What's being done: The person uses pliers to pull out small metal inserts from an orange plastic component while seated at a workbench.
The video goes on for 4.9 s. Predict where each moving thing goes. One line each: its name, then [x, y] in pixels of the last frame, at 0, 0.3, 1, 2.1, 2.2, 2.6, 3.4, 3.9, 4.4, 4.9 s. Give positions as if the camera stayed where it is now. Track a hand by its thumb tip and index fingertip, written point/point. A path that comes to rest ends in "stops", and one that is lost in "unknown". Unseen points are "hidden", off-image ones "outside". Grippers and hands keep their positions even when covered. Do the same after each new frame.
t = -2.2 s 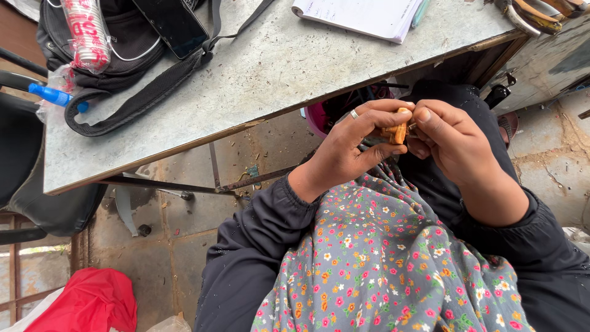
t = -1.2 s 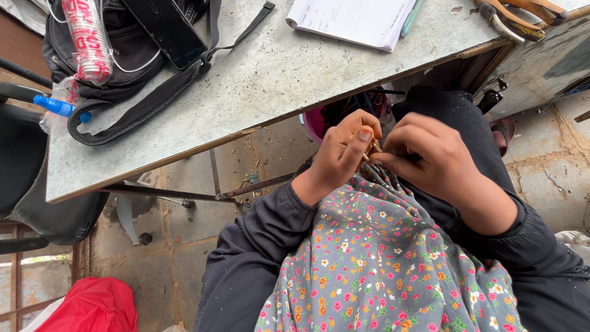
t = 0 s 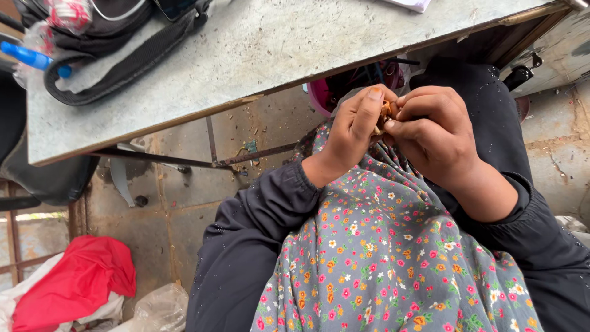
orange plastic plug component with metal pins: [383, 115] [383, 114] [373, 115] [373, 105] [376, 108] [387, 93] [408, 105] [395, 110] [392, 122] [389, 106]
left hand: [375, 91]/[395, 111] [373, 88]/[397, 106] [399, 113]/[388, 105] [359, 82]/[394, 85] [364, 79]/[397, 84] [374, 83]/[391, 82] [421, 115]/[433, 86] [394, 102]/[405, 97] [385, 109]/[393, 119] [396, 104]/[407, 100]
right hand: [386, 126]/[392, 125] [385, 126]/[392, 128] [380, 144]/[385, 105] [378, 108]/[379, 97] [378, 107]/[379, 96] [388, 102]/[398, 90] [425, 92]/[419, 116] [392, 128]/[421, 110] [388, 135]/[400, 91] [401, 111]/[408, 74]

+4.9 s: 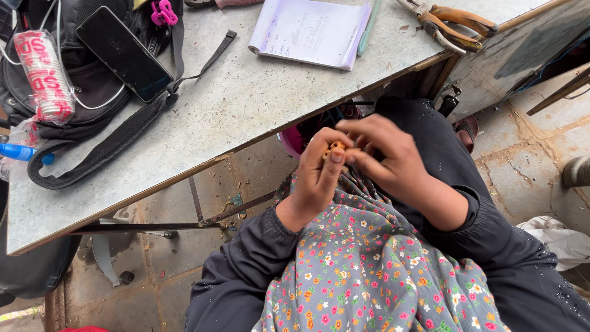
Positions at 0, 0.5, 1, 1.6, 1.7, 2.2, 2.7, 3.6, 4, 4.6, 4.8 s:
orange plastic plug component with metal pins: [336, 150] [334, 148] [337, 146] [332, 144] [332, 143] [330, 145] [326, 147] [222, 95] [189, 95] [335, 138] [345, 146]
left hand: [338, 149]/[349, 144] [337, 152]/[343, 141] [344, 150]/[342, 134] [337, 141]/[342, 132] [338, 142]/[342, 131] [330, 144]/[340, 135] [330, 146]/[335, 136] [220, 96]/[228, 79] [183, 92]/[202, 78] [346, 142]/[343, 124] [352, 143]/[354, 137]
right hand: [347, 153]/[345, 124] [346, 168]/[355, 146] [341, 166]/[355, 154] [349, 159]/[355, 148] [348, 159]/[354, 147] [347, 154]/[352, 148] [346, 148]/[344, 146] [259, 139]/[259, 133] unknown

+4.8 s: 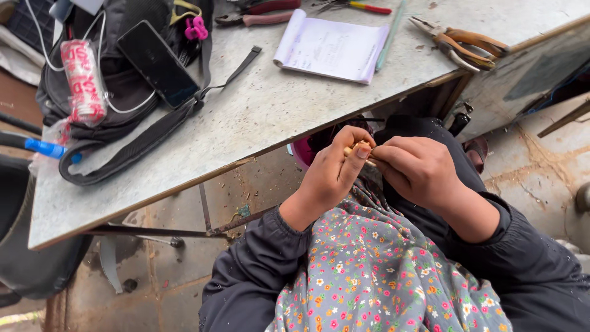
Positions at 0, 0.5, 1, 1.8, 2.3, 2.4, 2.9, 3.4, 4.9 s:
orange plastic plug component with metal pins: [360, 150] [353, 149] [367, 144] [372, 144] [370, 140] [372, 140] stops
left hand: [367, 147]/[368, 143] [364, 153]/[361, 137] [374, 153]/[373, 131] [378, 155]/[385, 129] [381, 156]/[378, 121] [382, 157]/[378, 119] [385, 160]/[382, 130] [379, 155]/[380, 123] [381, 156]/[376, 130]
right hand: [375, 161]/[376, 151] [368, 159]/[370, 155] [382, 147]/[385, 139] [388, 144]/[381, 137] [392, 140]/[394, 133] [394, 139]/[399, 131] [403, 136]/[401, 142] [397, 142]/[401, 130] [401, 140]/[393, 138]

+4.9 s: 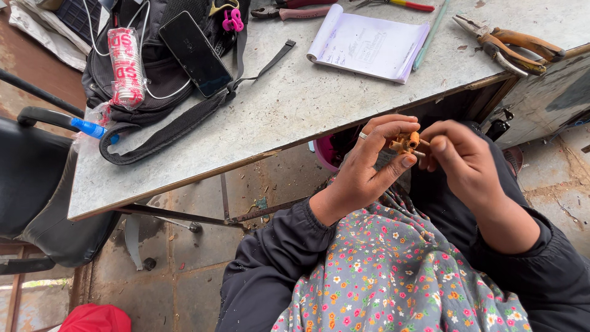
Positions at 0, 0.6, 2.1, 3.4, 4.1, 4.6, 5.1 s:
orange plastic plug component with metal pins: [406, 143] [405, 143] [379, 249] [412, 159] [424, 160] [384, 117] [379, 116]
left hand: [413, 158]/[410, 131] [414, 161]/[410, 132] [327, 281]/[320, 248] [397, 169]/[401, 158] [429, 178]/[430, 145] [369, 108]/[393, 107] [358, 106]/[387, 111]
right hand: [433, 143]/[424, 140] [431, 141]/[424, 141] [353, 326]/[368, 249] [435, 183]/[436, 172] [454, 163]/[459, 159] [454, 143]/[458, 129] [478, 138]/[470, 121]

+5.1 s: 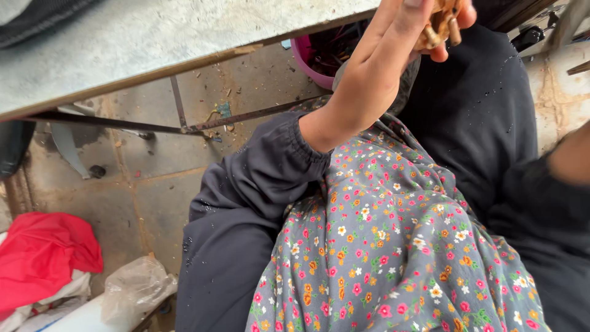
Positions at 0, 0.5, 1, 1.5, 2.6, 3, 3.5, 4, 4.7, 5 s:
orange plastic plug component with metal pins: [440, 23] [426, 26] [441, 42] [459, 50] [435, 66] [426, 62] [426, 81] [424, 77] [437, 111] [451, 105]
orange-handled long-nose pliers: hidden [470, 73] [458, 76] [490, 78] [475, 90] [474, 91] [467, 100] [471, 97] [494, 117] [566, 81]
left hand: outside/[452, 17] outside/[441, 12] [419, 9]/[456, 14] [464, 54]/[477, 29] [422, 38]/[442, 52] [424, 56]/[438, 52] [431, 49]/[439, 63] [431, 47]/[438, 66] [450, 69]/[455, 122] [448, 63]/[460, 109]
right hand: [541, 79]/[546, 53] [494, 70]/[501, 44] [470, 87]/[479, 34] [455, 97]/[493, 68] [439, 95]/[473, 65] [433, 100]/[472, 72] [425, 121]/[440, 95] [423, 124]/[434, 101] [460, 96]/[486, 83] [519, 65]/[552, 44]

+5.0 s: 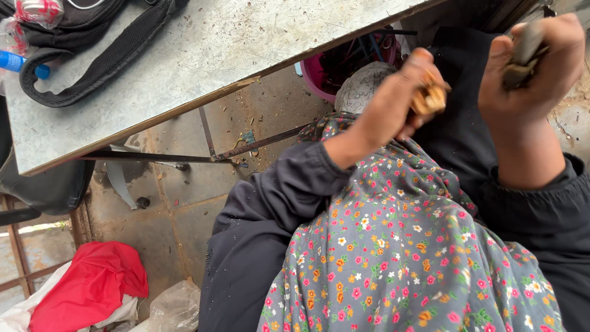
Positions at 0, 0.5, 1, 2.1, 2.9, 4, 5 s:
orange plastic plug component with metal pins: [429, 98] [378, 29] [376, 25] [417, 63] [419, 89] [416, 76] [394, 64]
orange-handled long-nose pliers: [524, 60] [431, 81] [409, 90] [454, 71] [459, 78] [437, 86] [426, 76]
left hand: [417, 61]/[439, 100] [358, 25]/[393, 3] [354, 28]/[381, 5] [441, 87]/[430, 32] [412, 49]/[429, 90] [442, 104]/[414, 46] [390, 34]/[397, 69]
right hand: [489, 51]/[511, 28] [447, 106]/[427, 65] [409, 106]/[411, 70] [432, 78]/[448, 64] [453, 80]/[465, 79] [417, 111]/[423, 82] [420, 90]/[428, 73]

